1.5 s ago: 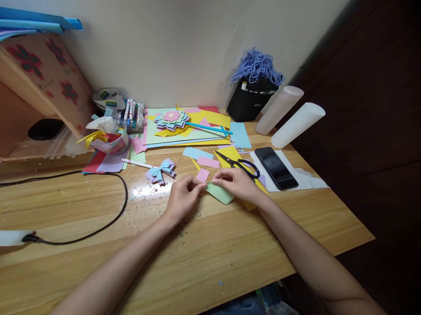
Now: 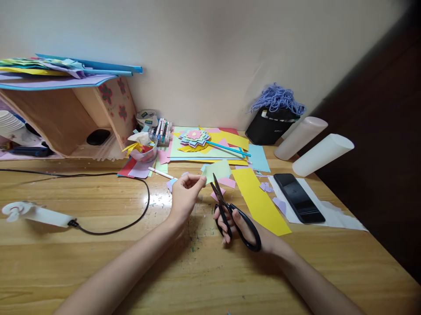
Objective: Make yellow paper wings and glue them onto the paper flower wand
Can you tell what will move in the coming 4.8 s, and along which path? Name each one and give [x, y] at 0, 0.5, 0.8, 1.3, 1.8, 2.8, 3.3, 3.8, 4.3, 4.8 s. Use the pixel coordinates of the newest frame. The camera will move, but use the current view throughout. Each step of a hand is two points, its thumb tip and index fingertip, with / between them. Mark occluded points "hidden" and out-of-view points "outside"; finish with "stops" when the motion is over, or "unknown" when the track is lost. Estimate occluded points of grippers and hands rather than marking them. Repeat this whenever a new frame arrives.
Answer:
black scissors: [228, 214] [229, 214] [228, 213] [225, 212] [225, 214] [235, 200] [252, 189] stops
light green paper piece: [216, 172] [220, 176] [219, 176] [212, 179] [217, 184] [219, 199] [211, 192] [216, 199] [221, 199] [220, 201]
left hand: [207, 177]/[204, 180] [213, 181]/[209, 183] [212, 180]/[208, 183] [208, 177]/[207, 186] [212, 182]/[210, 186] [223, 192]/[220, 193] [212, 192]/[205, 184] [214, 198]/[207, 197] [219, 199]/[220, 199] [221, 199]/[219, 191]
right hand: [232, 209]/[216, 219] [231, 209]/[217, 219] [226, 213]/[220, 220] [218, 214]/[220, 220] [222, 217]/[218, 223] [224, 201]/[225, 204] [250, 191]/[253, 189] [219, 204]/[216, 206] [224, 201]/[224, 204] [222, 202]/[225, 201]

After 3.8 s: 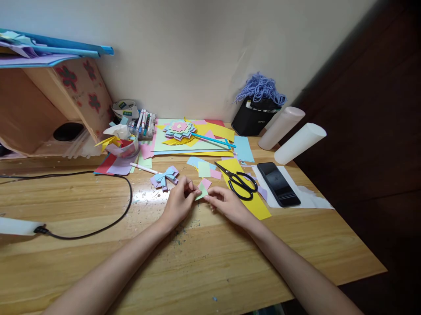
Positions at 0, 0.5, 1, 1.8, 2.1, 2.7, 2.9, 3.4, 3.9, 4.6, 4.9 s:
left hand: [199, 191]/[192, 191] [204, 191]/[205, 192] [206, 192]/[204, 184] [206, 192]/[202, 190] [207, 192]/[204, 193] [208, 193]/[208, 194] [207, 193]/[207, 196] [207, 193]/[205, 197] stops
right hand: [204, 196]/[202, 199] [208, 193]/[209, 197] [207, 194]/[210, 193] [214, 194]/[206, 194] [211, 196]/[208, 196] [207, 192]/[209, 193] [207, 192]/[211, 188] [208, 190]/[209, 191] [207, 192]/[209, 191] [206, 196]/[210, 192] [209, 193]/[212, 190]

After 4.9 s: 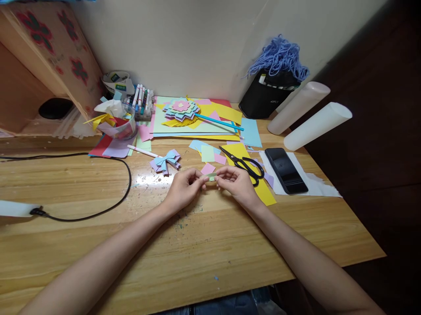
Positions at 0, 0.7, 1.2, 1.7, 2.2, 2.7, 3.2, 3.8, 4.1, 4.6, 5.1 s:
left hand: [210, 177]/[205, 184] [208, 182]/[204, 183] [205, 175]/[202, 171] [207, 176]/[203, 172] [207, 177]/[203, 173] [207, 176]/[202, 172] [207, 179]/[206, 179] [207, 182]/[203, 185] [206, 182]/[201, 185] [204, 181]/[201, 185] [201, 181]/[200, 180]
right hand: [212, 178]/[215, 176] [211, 179]/[215, 176] [216, 173]/[219, 168] [215, 175]/[219, 170] [215, 174]/[220, 170] [216, 174]/[220, 170] [215, 179]/[211, 177] [214, 180]/[213, 182] [213, 179]/[216, 181] [212, 179]/[217, 182] [213, 177]/[218, 179]

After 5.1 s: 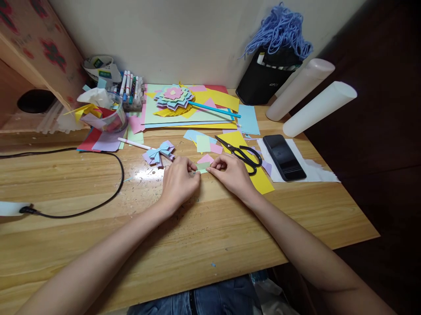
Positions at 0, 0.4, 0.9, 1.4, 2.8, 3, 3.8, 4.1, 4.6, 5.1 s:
left hand: [196, 172]/[195, 171] [192, 172]/[194, 168] [191, 173]/[194, 169] [200, 174]/[200, 170] [202, 173]/[201, 172] [198, 170]/[198, 169] [207, 170]/[204, 169] [205, 167]/[202, 168] [207, 169]/[204, 175] [205, 167]/[202, 176]
right hand: [208, 168]/[213, 170] [206, 171]/[201, 174] [212, 172]/[209, 181] [213, 172]/[204, 172] [214, 169]/[211, 165] [215, 170]/[210, 172] [211, 174]/[206, 175] [209, 167]/[209, 167] stops

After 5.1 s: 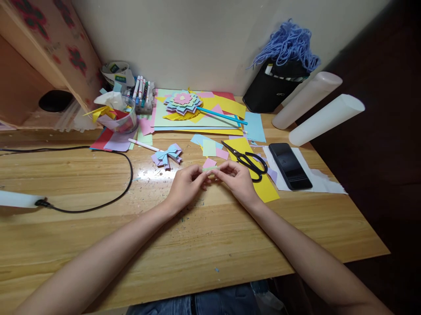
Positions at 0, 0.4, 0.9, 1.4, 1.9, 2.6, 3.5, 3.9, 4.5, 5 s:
left hand: [212, 171]/[208, 180] [209, 171]/[211, 174] [210, 173]/[209, 178] [209, 173]/[211, 178] [207, 173]/[210, 178] [210, 176]/[210, 174] [205, 175]/[207, 165] [206, 174]/[207, 163] [210, 175]/[214, 175] [211, 174]/[205, 169]

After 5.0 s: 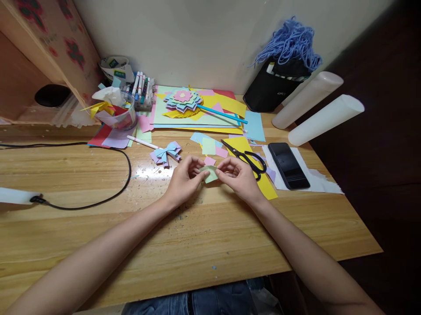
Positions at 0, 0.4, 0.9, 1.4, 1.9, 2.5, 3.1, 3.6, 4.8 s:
light green paper piece: [210, 174] [211, 175] [211, 177] [215, 161] [214, 175] [210, 175] stops
left hand: [210, 172]/[204, 167] [209, 171]/[208, 168] [209, 171]/[211, 173] [207, 165]/[211, 173] [210, 173]/[207, 184] [205, 171]/[203, 176] [204, 173]/[205, 176] stops
right hand: [214, 171]/[218, 170] [216, 170]/[213, 168] [213, 172]/[213, 170] [224, 168]/[219, 167] [215, 173]/[211, 165] [213, 171]/[214, 171] [214, 173]/[212, 173] [213, 174]/[210, 179] [215, 176]/[213, 180]

